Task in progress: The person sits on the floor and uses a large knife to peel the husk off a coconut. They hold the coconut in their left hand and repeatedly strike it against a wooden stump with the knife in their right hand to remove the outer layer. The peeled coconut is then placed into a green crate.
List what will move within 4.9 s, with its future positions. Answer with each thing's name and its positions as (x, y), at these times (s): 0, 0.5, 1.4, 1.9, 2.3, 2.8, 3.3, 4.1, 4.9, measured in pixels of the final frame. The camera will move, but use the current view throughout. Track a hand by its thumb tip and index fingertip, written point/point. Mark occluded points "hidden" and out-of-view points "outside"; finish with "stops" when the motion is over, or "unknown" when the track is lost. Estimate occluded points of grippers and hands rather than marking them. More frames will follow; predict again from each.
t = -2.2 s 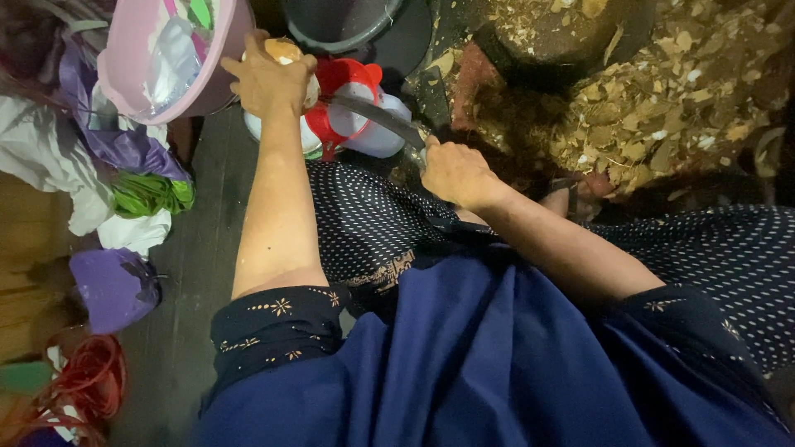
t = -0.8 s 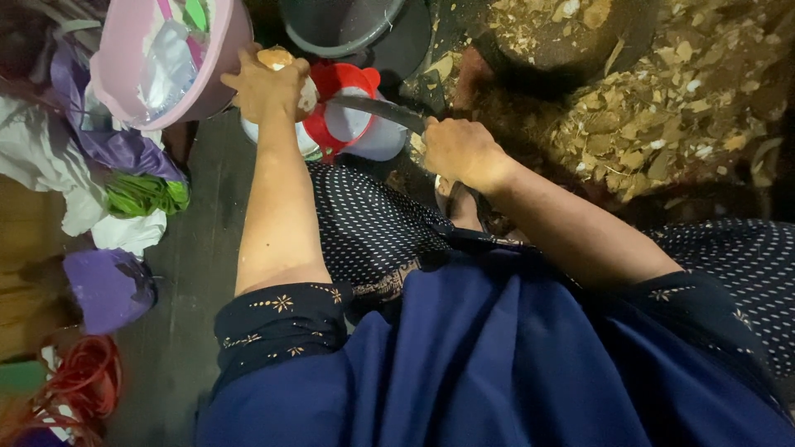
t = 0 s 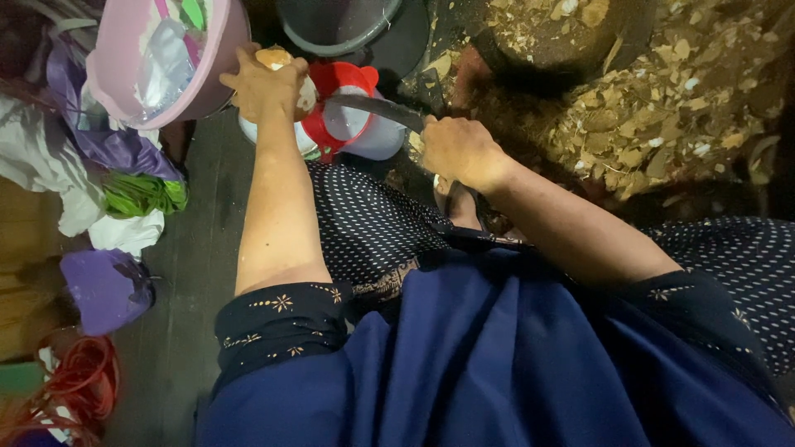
partly shelled coconut: (280, 83) (279, 83) (279, 83) (279, 83) (280, 83) (279, 83) (280, 82) (382, 0) (549, 4)
large knife: (390, 112) (389, 111) (389, 111) (389, 111) (390, 111) (389, 110) (389, 110) (501, 29) (600, 45)
left hand: (303, 65)/(252, 51) (301, 64)/(253, 51) (302, 66)/(254, 50) (303, 64)/(253, 50) (304, 64)/(251, 52) (302, 65)/(255, 49) (303, 65)/(251, 49) outside (572, 49)/outside
right hand: (433, 146)/(436, 138) (433, 143)/(434, 138) (435, 144)/(433, 142) (434, 144)/(433, 139) (434, 144)/(433, 139) (436, 145)/(435, 141) (432, 143)/(435, 141) (508, 94)/(502, 94) (569, 135)/(583, 105)

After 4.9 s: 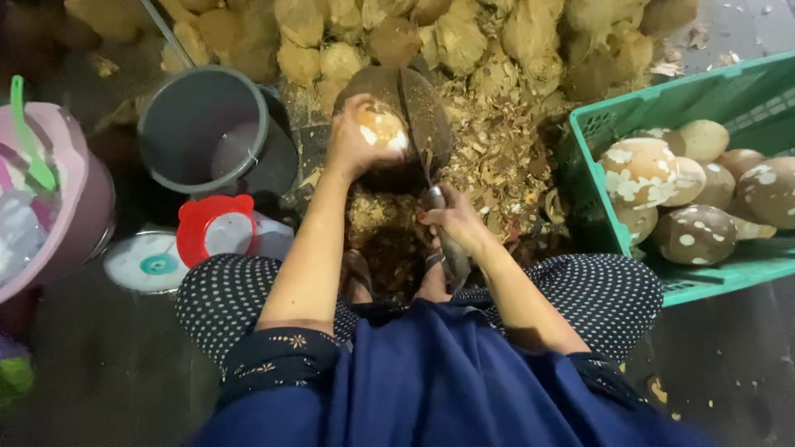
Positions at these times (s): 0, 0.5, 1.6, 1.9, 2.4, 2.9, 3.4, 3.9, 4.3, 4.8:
partly shelled coconut: (376, 134) (380, 130) (369, 131) (368, 132) (375, 146) (382, 144) (378, 146) (374, 151) (370, 145) (368, 145)
large knife: (420, 155) (417, 149) (384, 109) (401, 108) (419, 152) (437, 110) (433, 135) (406, 132) (406, 145) (406, 150)
left hand: (402, 160)/(367, 99) (408, 160)/(394, 99) (393, 164)/(367, 100) (387, 166)/(366, 102) (389, 176)/(379, 111) (408, 174)/(387, 113) (400, 176)/(387, 117) (406, 158)/(383, 118) (395, 175)/(377, 111) (389, 185)/(370, 117)
right hand: (421, 220)/(425, 196) (417, 216)/(421, 192) (398, 213)/(408, 178) (400, 205)/(408, 172) (413, 208)/(418, 196) (414, 205)/(427, 182) (412, 202)/(419, 189) (405, 222)/(411, 203) (405, 226)/(407, 210) (406, 216)/(409, 203)

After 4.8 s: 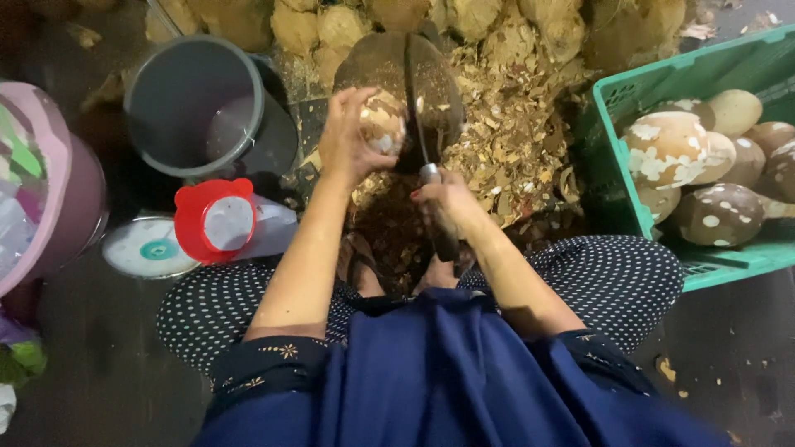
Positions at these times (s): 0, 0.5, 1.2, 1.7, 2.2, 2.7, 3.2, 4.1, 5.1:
large knife: (416, 130) (407, 125) (443, 79) (450, 68) (462, 71) (457, 82) (422, 126) (440, 127) (422, 134)
left hand: (397, 166)/(376, 93) (394, 159)/(364, 83) (393, 156)/(389, 87) (388, 156)/(385, 79) (386, 160)/(384, 85) (386, 161)/(384, 85) (396, 152)/(376, 79) (404, 155)/(388, 91) (389, 155)/(381, 87)
right hand: (417, 202)/(419, 187) (403, 203)/(409, 194) (422, 176)/(436, 163) (414, 177)/(432, 166) (412, 176)/(431, 164) (405, 174)/(426, 168) (416, 200)/(424, 188) (419, 190)/(425, 170) (404, 195)/(415, 194)

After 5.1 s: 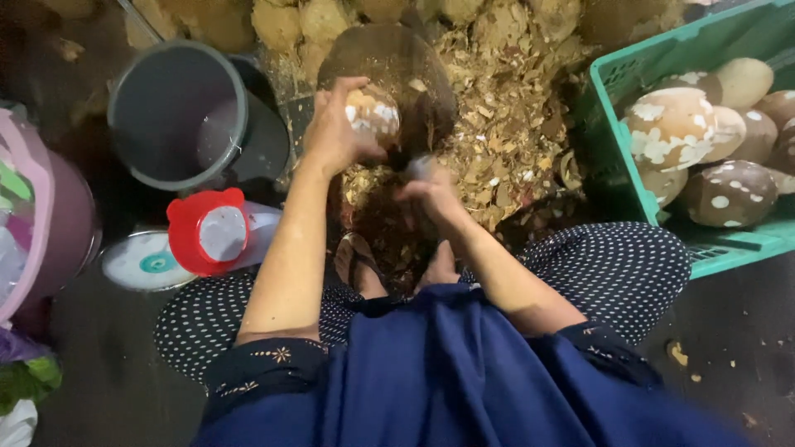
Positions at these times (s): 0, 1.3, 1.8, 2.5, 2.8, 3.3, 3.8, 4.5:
large knife: (410, 130) (401, 124) (360, 87) (370, 93) (389, 110) (393, 93) (411, 118) (406, 95)
left hand: (379, 154)/(365, 83) (383, 150)/(357, 83) (389, 146)/(352, 91) (379, 141)/(328, 94) (373, 154)/(333, 92) (365, 154)/(342, 92) (405, 159)/(379, 83) (387, 132)/(380, 59)
right hand: (396, 196)/(407, 194) (398, 215)/(406, 190) (385, 208)/(392, 183) (373, 202)/(383, 177) (383, 205)/(393, 180) (387, 186)/(388, 169) (413, 192)/(408, 180) (411, 188)/(420, 165)

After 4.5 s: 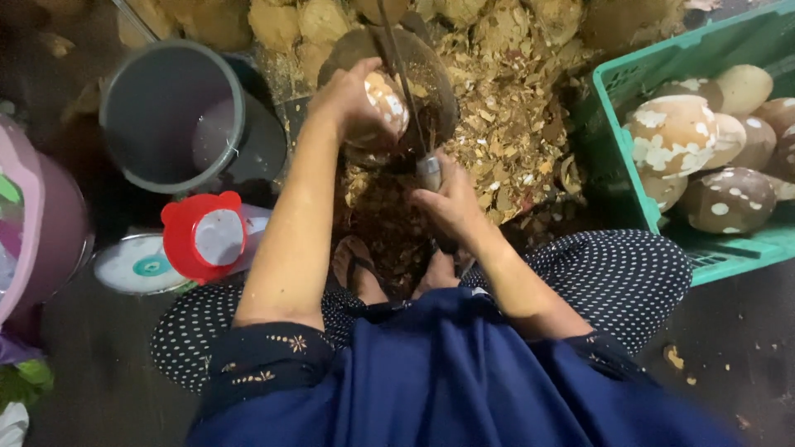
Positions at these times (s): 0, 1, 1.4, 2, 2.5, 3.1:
large knife: (407, 99) (426, 104) (413, 114) (414, 109) (429, 94) (434, 96)

